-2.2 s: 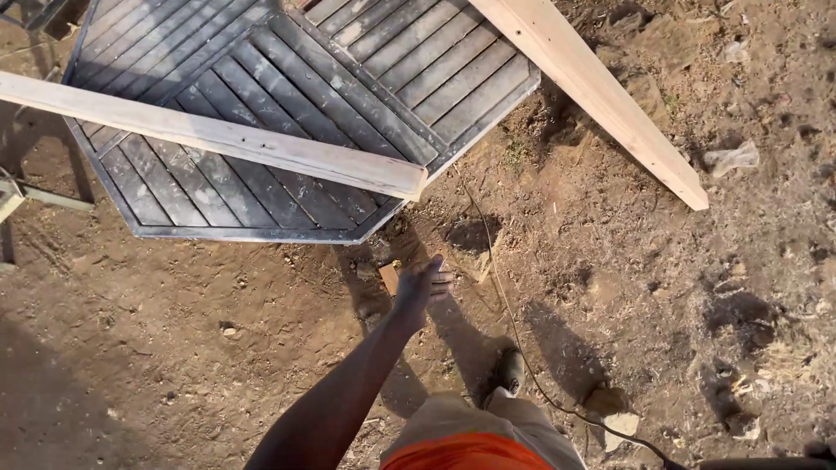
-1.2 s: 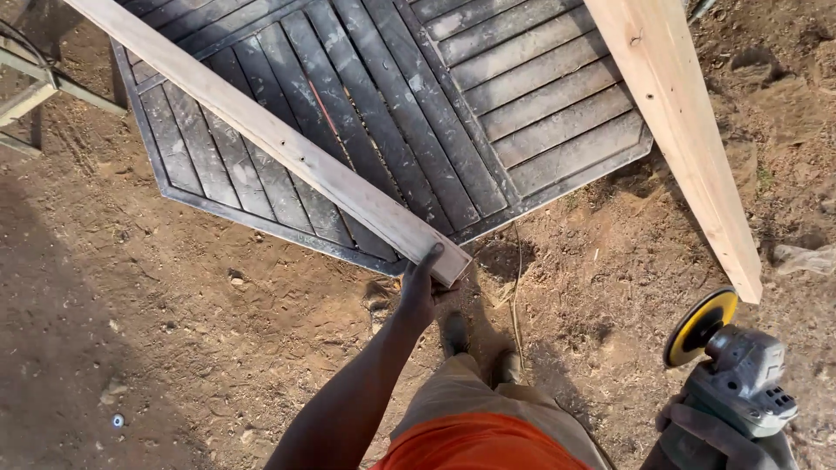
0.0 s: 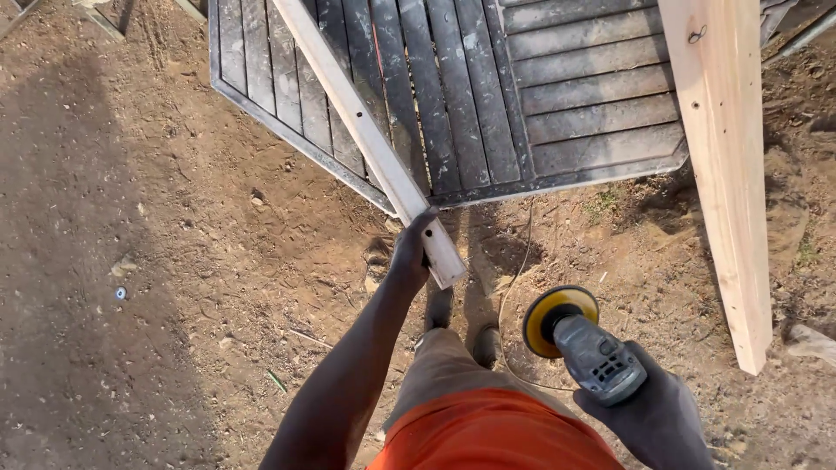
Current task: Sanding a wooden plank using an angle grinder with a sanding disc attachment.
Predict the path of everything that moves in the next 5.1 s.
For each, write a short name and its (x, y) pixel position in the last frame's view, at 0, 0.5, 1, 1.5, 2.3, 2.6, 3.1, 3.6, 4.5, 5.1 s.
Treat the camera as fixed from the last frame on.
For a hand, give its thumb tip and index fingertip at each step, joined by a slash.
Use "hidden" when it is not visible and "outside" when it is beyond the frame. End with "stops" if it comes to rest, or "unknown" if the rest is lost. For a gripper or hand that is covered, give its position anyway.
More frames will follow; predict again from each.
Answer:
narrow wooden plank with drilled holes: (363, 132) (369, 114) (367, 114) (365, 110) (363, 99) (359, 91) (358, 99) (365, 99) (364, 97) (370, 115)
angle grinder with yellow sanding disc: (590, 352) (520, 314) (558, 292) (559, 291) (564, 311) (537, 308) (544, 302) (544, 298) (525, 304) (567, 316)
left hand: (437, 213)/(437, 218) (451, 195)/(456, 197) (448, 197)/(454, 203) (445, 200)/(451, 210) (438, 197)/(466, 210) (421, 187)/(461, 199) (408, 199)/(439, 194) (415, 197)/(445, 193) (414, 195)/(450, 193) (453, 233)/(415, 245)
right hand: (578, 399)/(606, 366) (534, 355)/(549, 317) (562, 336)/(587, 307) (561, 335)/(590, 311) (546, 356)/(556, 326) (522, 353)/(531, 315) (532, 347)/(538, 319) (533, 344)/(541, 320) (518, 347)/(525, 313) (558, 360)/(568, 337)

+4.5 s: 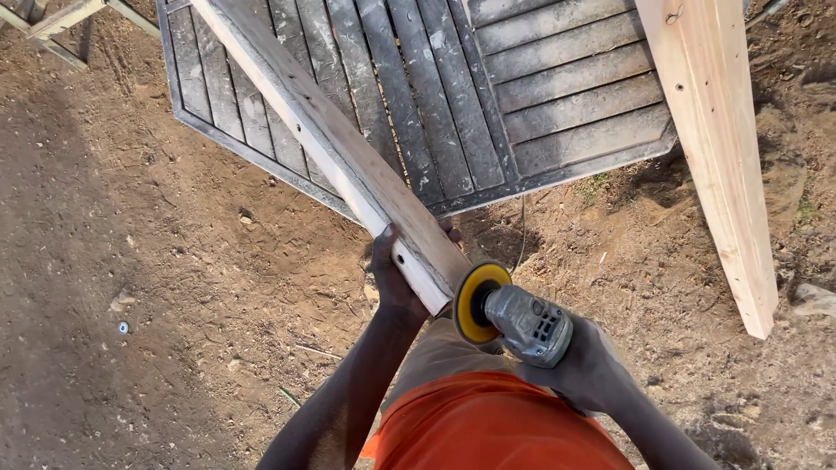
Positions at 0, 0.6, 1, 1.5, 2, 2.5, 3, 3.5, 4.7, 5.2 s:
narrow wooden plank with drilled holes: (327, 136) (338, 145) (353, 142) (363, 137) (362, 137) (351, 122) (353, 117) (354, 116) (351, 120) (357, 108)
angle grinder with yellow sanding disc: (522, 321) (567, 327) (575, 331) (554, 335) (538, 307) (536, 314) (525, 317) (544, 320) (562, 307) (532, 330)
left hand: (393, 229)/(432, 219) (443, 250)/(405, 265) (429, 248)/(440, 255) (460, 238)/(449, 243) (450, 254)/(452, 231) (456, 225)/(457, 223) (455, 233)/(455, 225) (464, 260)/(454, 227) (453, 227)/(455, 221) (463, 212)/(467, 208)
right hand: (519, 369)/(523, 329) (562, 375)/(570, 348) (568, 381)/(578, 347) (567, 376)/(579, 343) (547, 346)/(558, 317) (544, 355)/(560, 326) (532, 352)/(541, 326) (555, 358)/(565, 328) (552, 351)/(571, 306) (533, 370)/(536, 328)

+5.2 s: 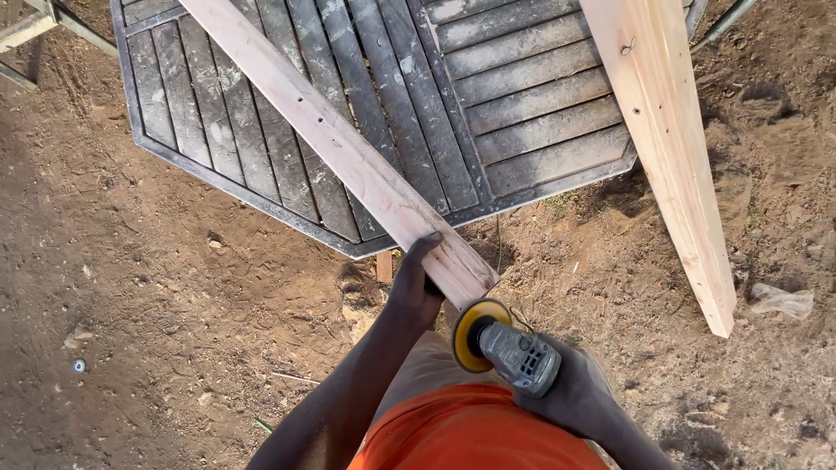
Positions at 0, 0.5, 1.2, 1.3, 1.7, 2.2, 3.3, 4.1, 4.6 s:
narrow wooden plank with drilled holes: (329, 137) (328, 141) (330, 136) (333, 136) (326, 133) (322, 126) (291, 106) (278, 91) (279, 89)
angle grinder with yellow sanding disc: (513, 352) (519, 340) (563, 336) (563, 341) (544, 347) (510, 346) (524, 356) (489, 354) (531, 349)
left hand: (440, 237)/(444, 232) (432, 244)/(438, 239) (441, 253)/(441, 239) (449, 246)/(445, 233) (459, 247)/(430, 250) (456, 248)/(429, 257) (444, 254)/(415, 256) (445, 249)/(425, 253) (446, 250)/(430, 251)
right hand: (516, 393)/(517, 350) (517, 385)/(528, 343) (559, 381)/(578, 342) (555, 386)/(584, 338) (535, 391)/(559, 343) (521, 382)/(538, 352) (505, 390)/(541, 358) (480, 390)/(506, 363) (504, 389)/(535, 353)

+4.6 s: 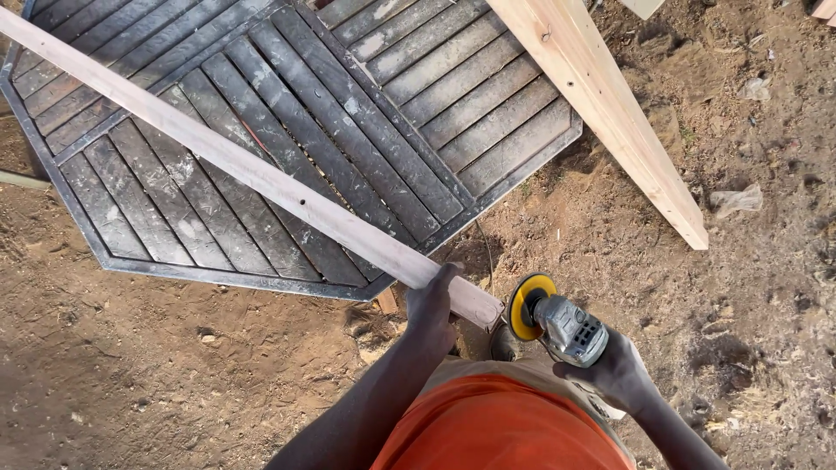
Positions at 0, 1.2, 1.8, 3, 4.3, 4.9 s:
narrow wooden plank with drilled holes: (255, 172) (270, 169) (284, 166) (278, 173) stops
angle grinder with yellow sanding disc: (564, 326) (552, 354) (532, 368) (523, 343) (532, 371) (536, 368)
left hand: (461, 266)/(444, 272) (462, 253)/(448, 259) (461, 241)/(446, 248) (456, 245)/(440, 254) (456, 240)/(440, 249) (459, 248)/(444, 259)
right hand: (555, 372)/(569, 328) (563, 365)/(563, 343) (537, 412)/(539, 372) (542, 359)/(533, 339) (533, 415)/(538, 359) (539, 383)/(541, 358)

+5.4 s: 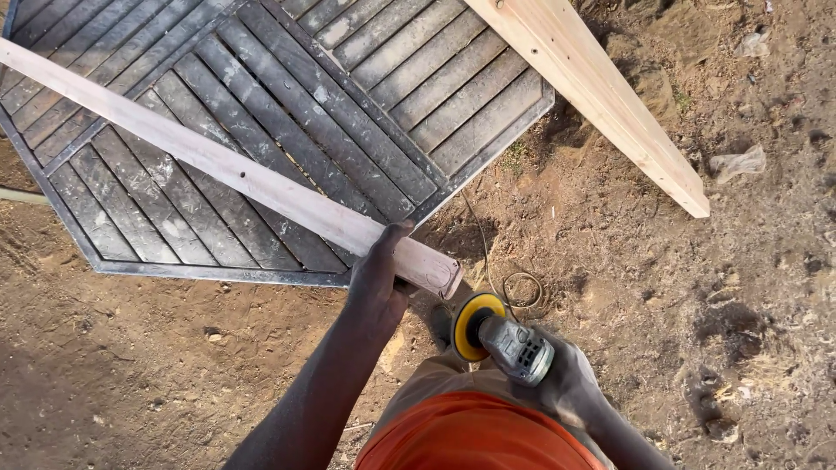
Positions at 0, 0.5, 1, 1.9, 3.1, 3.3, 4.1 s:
narrow wooden plank with drilled holes: (225, 166) (221, 175) (226, 178) (225, 180) (234, 196) (230, 195) (239, 192)
angle grinder with yellow sanding disc: (509, 346) (509, 340) (510, 340) (517, 338) (524, 325) (520, 331) (531, 305)
left hand: (410, 224)/(401, 233) (414, 244)/(404, 249) (415, 249)/(411, 250) (414, 250)/(409, 257) (393, 304)/(396, 277) (384, 306)/(390, 275) (392, 301)/(398, 278)
right hand: (506, 391)/(518, 331) (520, 379)/(530, 329) (528, 375)/(533, 339) (534, 379)/(537, 335) (532, 373)/(527, 340) (525, 386)/(517, 339) (542, 354)/(537, 319)

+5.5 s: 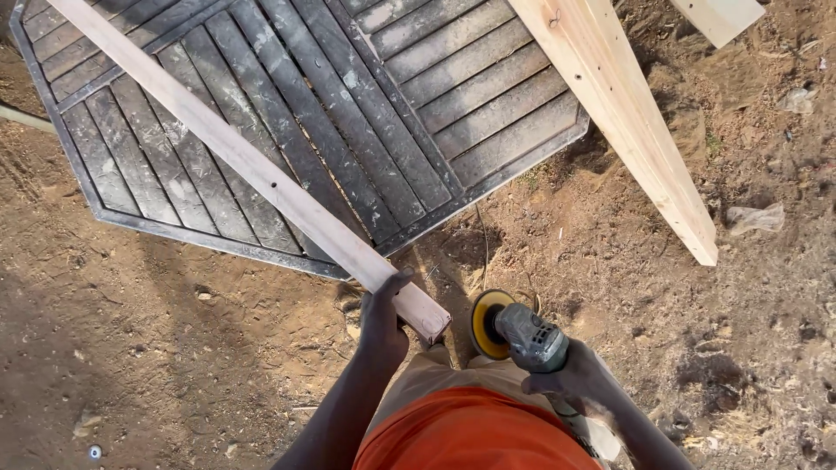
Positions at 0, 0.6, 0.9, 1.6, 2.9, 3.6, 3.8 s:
narrow wooden plank with drilled holes: (255, 166) (270, 172) (275, 170) (266, 179) (262, 161) (270, 151) (275, 147)
angle grinder with yellow sanding disc: (525, 336) (533, 346) (536, 352) (510, 334) (513, 329) (501, 346) (504, 348)
left hand: (388, 328)/(410, 276) (418, 281)/(380, 302) (416, 275)/(406, 281) (409, 280)/(388, 285) (414, 268)/(399, 273) (423, 254)/(419, 247) (426, 250)/(419, 242)
right hand: (524, 387)/(532, 351) (530, 397)/(541, 355) (533, 400)/(550, 348) (513, 380)/(525, 346) (515, 375)/(527, 336) (510, 392)/(515, 346) (514, 395)/(516, 353)

